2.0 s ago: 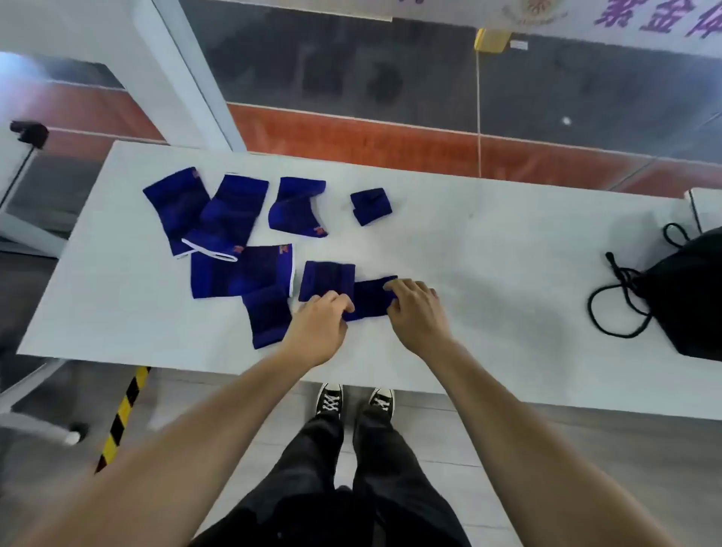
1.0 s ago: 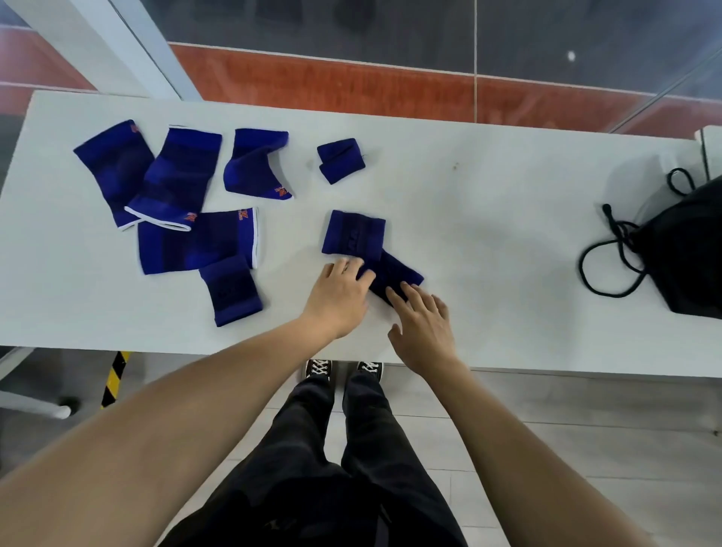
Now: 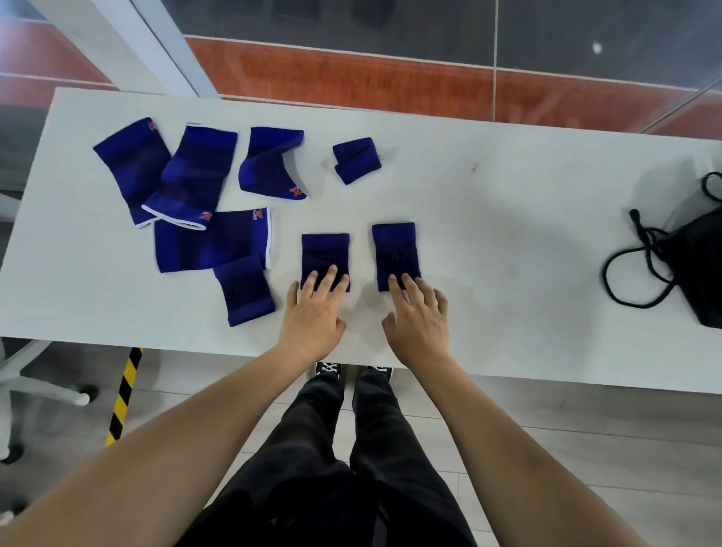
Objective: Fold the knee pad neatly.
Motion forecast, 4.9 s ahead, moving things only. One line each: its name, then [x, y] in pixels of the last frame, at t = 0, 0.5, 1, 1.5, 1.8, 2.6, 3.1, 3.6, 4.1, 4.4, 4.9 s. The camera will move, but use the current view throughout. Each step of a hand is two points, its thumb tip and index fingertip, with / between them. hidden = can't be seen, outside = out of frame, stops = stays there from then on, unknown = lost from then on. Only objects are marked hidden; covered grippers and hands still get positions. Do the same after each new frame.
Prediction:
small navy elastic sleeve: [396, 256] [394, 252] [410, 243] [419, 238] stops
small navy elastic sleeve: [357, 160] [357, 160] [357, 160] [355, 156] [357, 174] [365, 241] [406, 242] [413, 244] [413, 245] [412, 240] [412, 239]
left hand: [337, 315]/[341, 275] [311, 322]/[310, 292] [332, 311]/[335, 277] [333, 269]/[335, 243] [334, 266]/[336, 244] [350, 241]/[353, 229] [384, 224]/[388, 220] [388, 258]/[386, 248] [391, 269]/[386, 246] [395, 262]/[383, 243] [370, 270]/[381, 256]
right hand: [393, 317]/[398, 282] [369, 321]/[366, 297] [385, 298]/[390, 269] [358, 191]/[357, 158] [370, 196]/[363, 181] [391, 266]/[396, 271] [425, 263]/[424, 264] [429, 262]/[438, 251] [431, 251]/[433, 247] [437, 244]/[437, 241] [451, 256]/[442, 244]

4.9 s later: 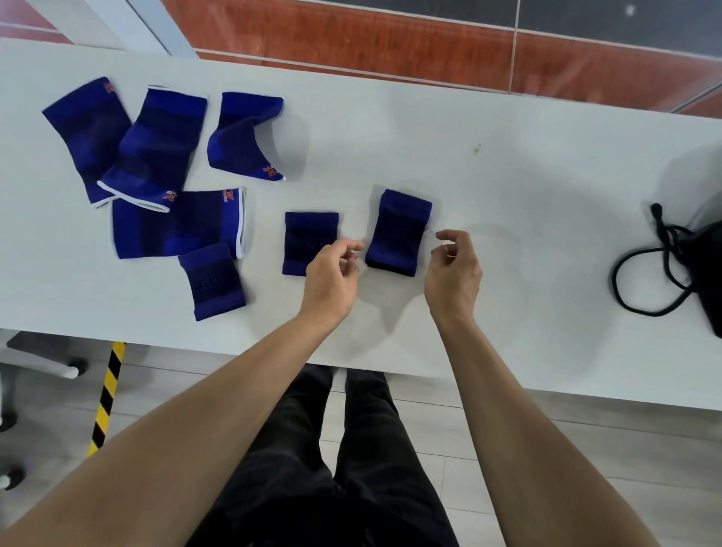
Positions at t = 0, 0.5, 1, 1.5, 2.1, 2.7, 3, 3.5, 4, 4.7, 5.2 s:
small navy elastic sleeve: [399, 231] [400, 233] [391, 235] [395, 240] [392, 247] [393, 248] [393, 249] [393, 247] [406, 243] stops
small navy elastic sleeve: [212, 281] [212, 281] [212, 281] [212, 281] [212, 281] [212, 281] [212, 281] [212, 281] [206, 279] [234, 279] [278, 255]
left hand: [350, 265]/[363, 249] [366, 283]/[374, 254] [367, 270]/[374, 244] [376, 269]/[372, 253] [382, 231]/[364, 262] [364, 253]/[387, 219] [365, 252]/[389, 209] [359, 254]/[377, 209] [246, 291]/[257, 261] [197, 307]/[193, 289] [246, 271]/[248, 239]
right hand: [442, 253]/[433, 238] [419, 266]/[415, 249] [400, 296]/[401, 253] [410, 270]/[410, 262] [415, 244]/[417, 269] [413, 251]/[415, 225] [417, 247]/[421, 221] [417, 248]/[417, 220] [349, 257]/[340, 234] [252, 293]/[260, 285] [293, 278]/[297, 278]

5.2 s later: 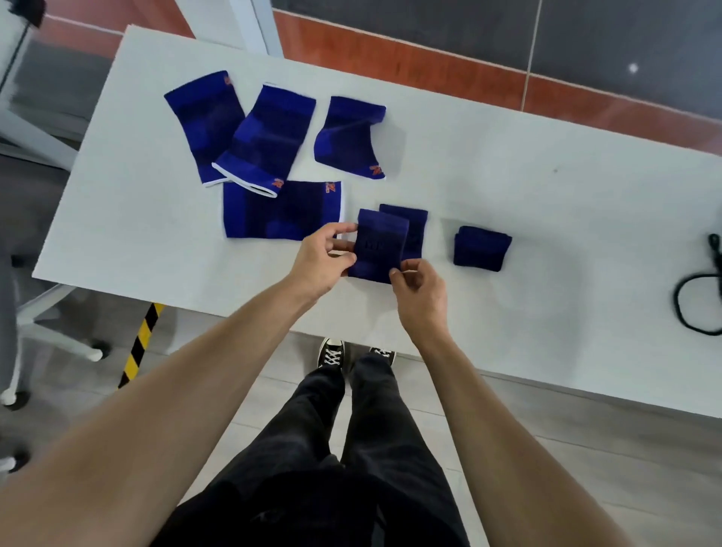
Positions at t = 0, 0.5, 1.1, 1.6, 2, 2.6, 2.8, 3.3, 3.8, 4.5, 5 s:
small navy elastic sleeve: [412, 229] [412, 229] [412, 229] [412, 229] [412, 229] [412, 229] [412, 229] [412, 229] [412, 229] [412, 229] [397, 238]
small navy elastic sleeve: [378, 246] [402, 234] [401, 235] [404, 233] [406, 229] [387, 257] [398, 242] [402, 235] [398, 235] stops
left hand: [352, 257]/[358, 228] [377, 245]/[375, 221] [383, 271]/[380, 236] [379, 265]/[377, 238] [387, 246]/[381, 237] [388, 227]/[377, 214] [376, 222]/[378, 220] [378, 239]/[381, 216] [374, 242]/[376, 218] [373, 236]/[372, 225] [369, 274]/[381, 246]
right hand: [397, 267]/[400, 268] [423, 250]/[425, 251] [422, 254]/[426, 251] [436, 258]/[430, 253] [432, 257]/[439, 241] [407, 250]/[404, 250] [419, 245]/[415, 248] [423, 231]/[426, 228] [420, 231]/[422, 234] [429, 239]/[433, 234] [410, 279]/[412, 251]

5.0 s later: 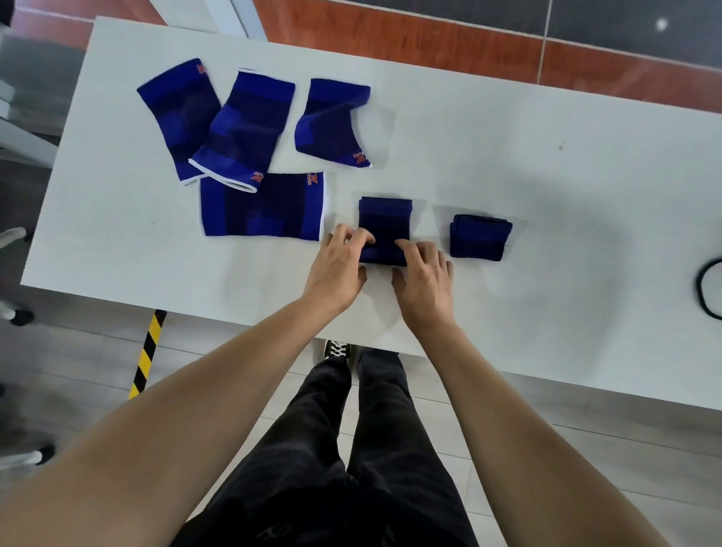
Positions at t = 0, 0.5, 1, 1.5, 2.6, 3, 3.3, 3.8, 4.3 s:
small navy elastic sleeve: [385, 230] [390, 252] [396, 253] [403, 248] [429, 220] [433, 216] [422, 218] [436, 218] [436, 218]
small navy elastic sleeve: [385, 231] [388, 247] [392, 250] [397, 249] [424, 223] [430, 219] [421, 219] [436, 218] [436, 218]
blue knee pad with white trim: [263, 206] [263, 206] [263, 206] [263, 206] [263, 206] [263, 206] [265, 207] [295, 233] [317, 227]
left hand: [357, 270]/[368, 239] [362, 262]/[362, 247] [373, 245]/[364, 252] [380, 235]/[372, 227] [402, 227]/[422, 189] [416, 218]/[424, 183] [331, 235]/[310, 207] [322, 305]/[324, 286] [237, 215]/[246, 177]
right hand: [401, 273]/[402, 244] [396, 280]/[403, 257] [415, 255]/[413, 265] [417, 244]/[423, 267] [457, 230]/[452, 200] [459, 223]/[455, 195] [444, 217]/[439, 186] [341, 269]/[324, 236] [328, 275]/[325, 239]

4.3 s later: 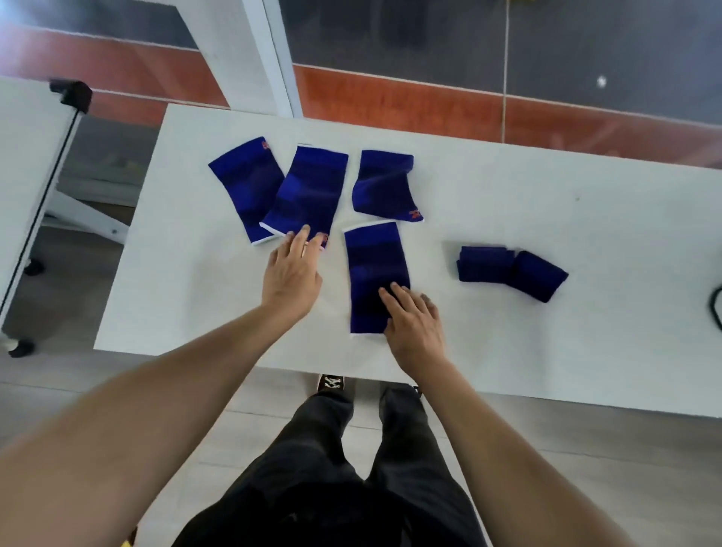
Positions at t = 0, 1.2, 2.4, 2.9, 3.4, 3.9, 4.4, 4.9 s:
blue knee pad with white trim: [378, 277] [385, 265] [385, 265] [386, 270] [381, 283] [379, 303] [383, 306] [390, 305]
blue knee pad with white trim: [308, 195] [323, 283] [385, 273] [386, 274] [381, 286] [379, 300] [383, 296] [390, 303]
left hand: [307, 271]/[313, 237] [279, 289]/[291, 298] [351, 243]/[349, 233] [373, 319]/[367, 282] [355, 322]/[352, 299] [344, 328]/[351, 311] [343, 341]/[359, 323] [360, 304]/[350, 324]
right hand: [392, 321]/[386, 287] [344, 304]/[333, 299] [415, 307]/[424, 308] [388, 323]/[399, 288] [383, 347]/[398, 298] [405, 366]/[412, 321] [412, 331]/[408, 320] [420, 305]/[417, 319]

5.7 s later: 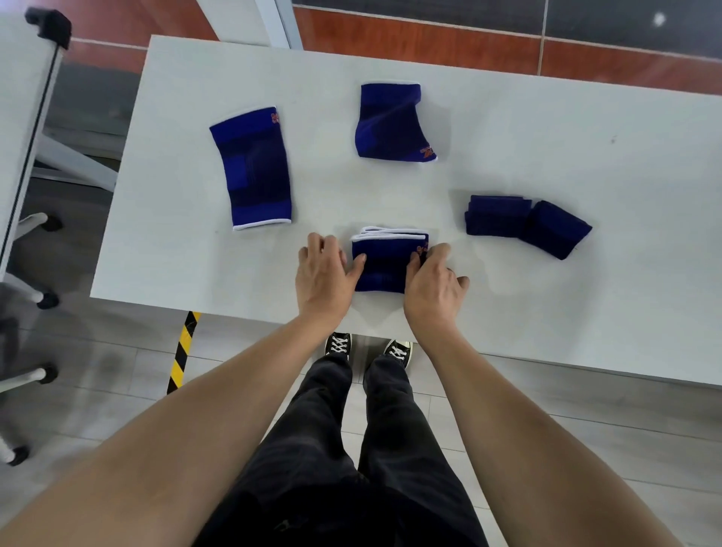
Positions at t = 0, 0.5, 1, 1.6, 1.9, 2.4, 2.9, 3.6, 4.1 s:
blue knee pad with white trim: [389, 261] [399, 261] [396, 262] [411, 215] [405, 217] stops
blue knee pad with white trim: [389, 258] [399, 261] [396, 262] [411, 215] [405, 215] stops
blue knee pad with white trim: [254, 168] [254, 168] [254, 168] [254, 168] [254, 168] [239, 177] [205, 168] [217, 190] [200, 210]
blue knee pad with white trim: [391, 123] [391, 123] [391, 123] [391, 123] [391, 123] [356, 122] [323, 184] [337, 194] [349, 192]
left hand: [362, 255]/[346, 261] [392, 264]/[395, 228] [390, 268]/[385, 227] [396, 221]/[394, 183] [389, 218]/[385, 175] [288, 252]/[279, 221] [238, 239]/[241, 208] [215, 258]/[210, 230] [180, 252]/[152, 233]
right hand: [422, 255]/[430, 262] [424, 262]/[428, 255] [408, 270]/[415, 236] [428, 223]/[433, 186] [411, 167]/[414, 150] [358, 146]/[339, 135] [331, 212]/[325, 196] [305, 259]/[305, 235] [235, 264]/[241, 256]

